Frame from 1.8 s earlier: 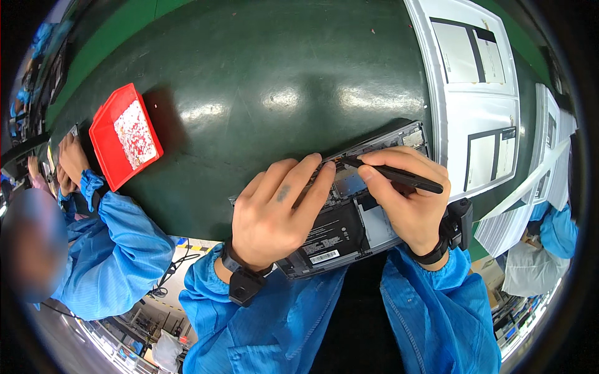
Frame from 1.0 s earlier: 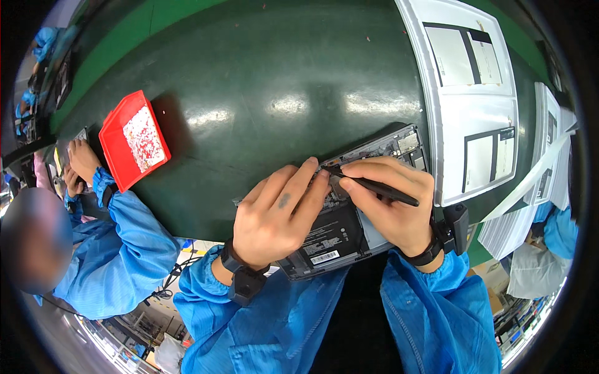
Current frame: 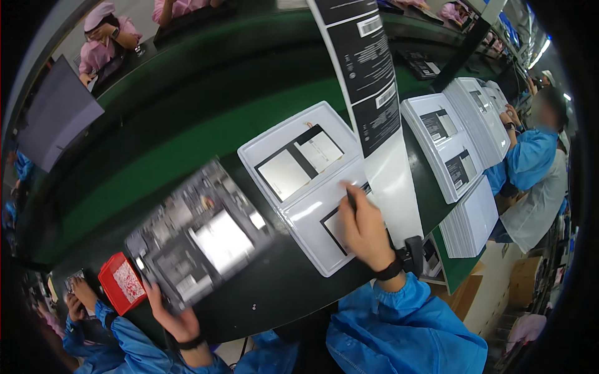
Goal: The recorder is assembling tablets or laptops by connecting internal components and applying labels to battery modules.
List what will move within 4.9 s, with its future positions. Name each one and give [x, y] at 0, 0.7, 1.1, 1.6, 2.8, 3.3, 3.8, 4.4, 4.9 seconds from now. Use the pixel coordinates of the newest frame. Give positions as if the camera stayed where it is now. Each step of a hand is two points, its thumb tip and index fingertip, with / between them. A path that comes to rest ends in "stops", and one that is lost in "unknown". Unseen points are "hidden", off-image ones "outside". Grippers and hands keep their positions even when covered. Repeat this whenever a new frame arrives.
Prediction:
open tablet chassis: [201, 234] [162, 142] stops
white battery tray: [316, 185] [319, 188] [322, 208] [336, 198] stops
long strip of black labels: [374, 122] [374, 122] [363, 86] [371, 64] [402, 87] stops
black barcode label: [379, 123] [379, 123] [379, 123] [397, 120] [321, 213] [295, 250] [299, 180] [301, 180] [302, 169]
left hand: [155, 286]/[149, 264] [230, 153]/[210, 140] [371, 61]/[375, 56] [392, 51]/[402, 54] [317, 219]/[309, 194] [291, 250]/[290, 206] [255, 192]/[254, 171] [261, 198]/[277, 182] [347, 208]/[331, 161]
right hand: [346, 208]/[345, 194] [378, 196]/[382, 185] [374, 241]/[388, 216] [434, 89]/[431, 76] [365, 229]/[368, 213] [308, 229]/[312, 219] [313, 169]/[315, 173] [316, 168]/[317, 172] [419, 183]/[432, 160]

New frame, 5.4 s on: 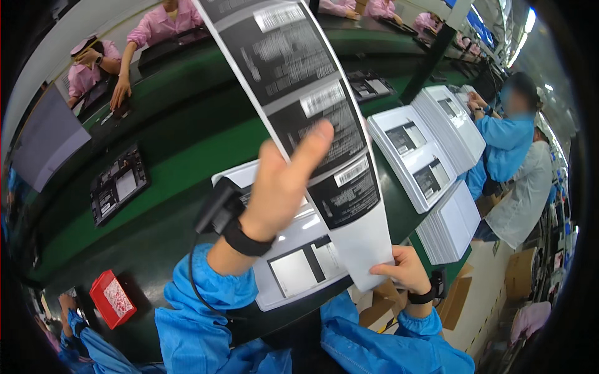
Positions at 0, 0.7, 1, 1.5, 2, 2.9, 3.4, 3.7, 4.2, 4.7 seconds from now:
white battery tray: [285, 232] [285, 232] [285, 232] [285, 232] [285, 232] [285, 232] [285, 232] [285, 232] [282, 223] [202, 266]
long strip of black labels: [318, 136] [349, 185] [348, 188] [352, 193] [323, 199] stops
black barcode label: [344, 194] [394, 255] [394, 255] [385, 259] [359, 282] [284, 268] [286, 266] [291, 265] [200, 308] [200, 308]
left hand: [326, 129]/[345, 124] [360, 228]/[371, 223] [356, 225]/[373, 226] [363, 229]/[376, 227] [341, 330]/[335, 256] [248, 284]/[257, 270] [270, 286]/[281, 273] [312, 302]/[304, 265] [243, 255]/[235, 260] [161, 301]/[148, 285]
right hand: [372, 270]/[371, 257] [393, 249]/[395, 240] [392, 248]/[397, 241] [389, 257]/[396, 247] [382, 268]/[385, 265] [314, 263]/[315, 265] [318, 263]/[320, 261] [359, 236]/[362, 227] [360, 230]/[361, 226] [277, 284]/[275, 274]

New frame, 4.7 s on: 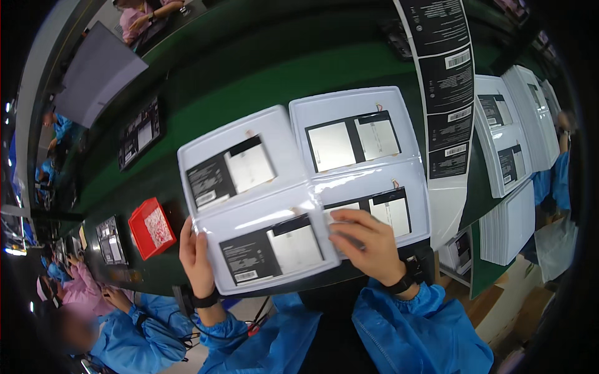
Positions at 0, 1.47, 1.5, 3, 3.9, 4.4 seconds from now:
white battery tray: [256, 203] [241, 203] stops
long strip of black labels: [449, 117] [449, 104] [448, 105] [433, 98] [433, 98] [416, 90]
black barcode label: [448, 161] [466, 199] [465, 200] [332, 147] [330, 145] [341, 135]
black barcode label: [449, 128] [449, 128] [449, 128] [449, 128] [449, 128] [426, 149]
left hand: [201, 236]/[191, 216] [465, 172]/[471, 163] [466, 172]/[473, 163] [289, 158]/[299, 139] [334, 183]/[329, 147] [378, 187]/[369, 128]
right hand: [336, 240]/[337, 228] [482, 188]/[486, 182] [483, 191]/[487, 185] [357, 137]/[359, 139] [367, 227]/[363, 218] [450, 140]/[457, 121]

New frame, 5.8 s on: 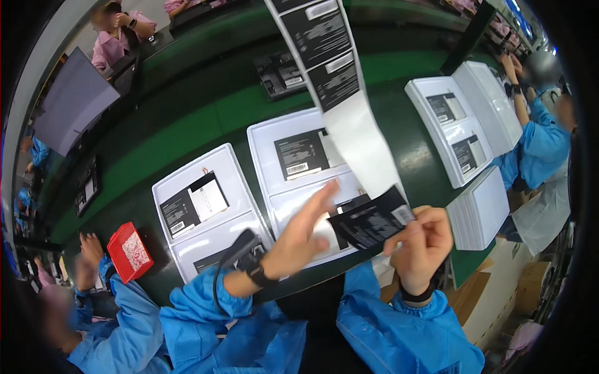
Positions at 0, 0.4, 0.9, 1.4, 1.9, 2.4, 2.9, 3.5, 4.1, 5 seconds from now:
white battery tray: [314, 182] [314, 182] [314, 182] [314, 182] [314, 182] [325, 180] [310, 177] [213, 226] [209, 222] [209, 222]
long strip of black labels: [337, 89] [337, 89] [337, 89] [337, 89] [337, 89] [337, 89] [337, 89] [337, 89] [357, 125] [354, 167]
black barcode label: [373, 220] [314, 280] [313, 263] [313, 233] [315, 234] [203, 270] stops
black barcode label: [335, 81] [335, 81] [335, 81] [335, 81] [335, 81] [335, 81] [335, 81] [335, 81] [335, 81] [398, 253]
left hand: [337, 239]/[331, 182] [302, 277]/[298, 276] [296, 275]/[303, 256] [272, 253]/[287, 239] [286, 254]/[300, 240] [343, 300]/[353, 265] [261, 214]/[255, 223] [173, 260]/[167, 252] [361, 233]/[358, 162] [388, 218]/[395, 213]
right hand: [411, 221]/[418, 218] [342, 261]/[344, 244] [331, 261]/[335, 254] [342, 231]/[343, 233] [342, 235]/[343, 233] [386, 195]/[391, 188] [394, 191]/[397, 184] [342, 204]/[344, 188] [394, 268]/[404, 265] [411, 239]/[414, 230]

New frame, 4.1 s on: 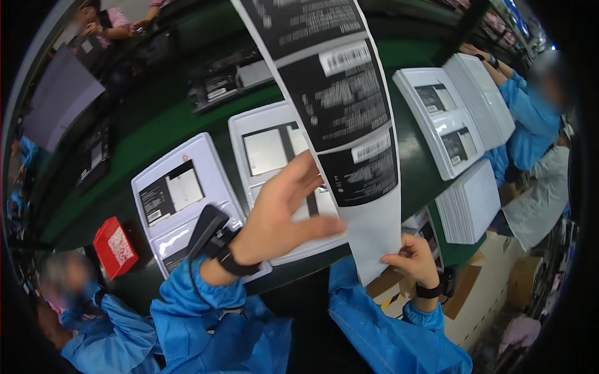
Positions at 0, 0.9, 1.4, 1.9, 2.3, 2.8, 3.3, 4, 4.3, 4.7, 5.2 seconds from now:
long strip of black labels: [342, 112] [339, 154] [326, 153] [352, 102] [352, 102] [352, 102] [352, 102] [352, 102] [351, 114] [344, 119] [353, 126]
black barcode label: [360, 168] [390, 243] [380, 240] [309, 203] [254, 209] [265, 147] [265, 147] [271, 147] stops
black barcode label: [337, 96] [337, 96] [337, 96] [337, 96] [337, 96] [337, 96] [337, 96] [337, 96] [376, 189] [375, 198] [374, 210]
left hand: [343, 222]/[339, 147] [374, 207]/[382, 202] [370, 214]/[377, 205] [315, 221]/[321, 214] [264, 214]/[267, 205] [231, 157]/[234, 144] [233, 171]/[257, 157] [335, 214]/[324, 144] [368, 155]/[379, 157] [372, 165]/[380, 159] [376, 185]/[383, 173]
right hand: [382, 260]/[393, 257] [399, 231]/[403, 221] [396, 235]/[403, 230] [351, 211]/[360, 201] [286, 205]/[285, 194] [289, 145]/[293, 148] [290, 146]/[294, 148] [389, 202]/[391, 189] [396, 176]/[396, 168] [398, 180]/[399, 169] [396, 193]/[399, 189]

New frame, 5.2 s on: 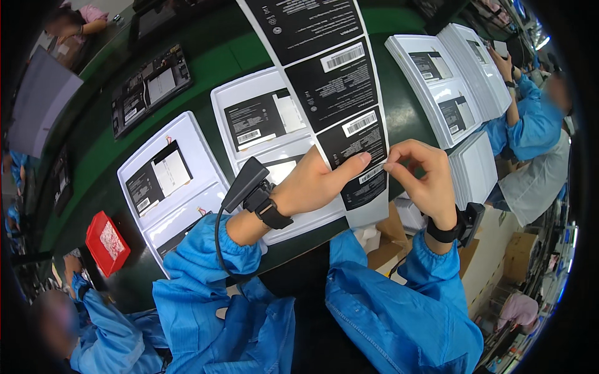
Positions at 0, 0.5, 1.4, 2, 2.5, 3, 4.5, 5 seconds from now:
white battery tray: [279, 154] [279, 154] [279, 154] [279, 154] [279, 154] [291, 147] [188, 193] [186, 202]
long strip of black labels: [335, 93] [320, 104] stops
black barcode label: [365, 187] [326, 187] [278, 184] [277, 184] [280, 181] [179, 240] stops
left hand: [366, 159]/[374, 146] [322, 245]/[323, 198] [236, 205]/[251, 190] [242, 204]/[265, 188] [321, 247]/[323, 200] [245, 171]/[235, 178] [98, 149]/[88, 143] [86, 161]/[84, 164]
right hand: [389, 167]/[392, 163] [369, 207]/[371, 203] [304, 183]/[305, 186] [305, 185]/[307, 186] [340, 191]/[337, 183] [369, 154]/[372, 150] [259, 219]/[249, 197] [403, 139]/[406, 128]

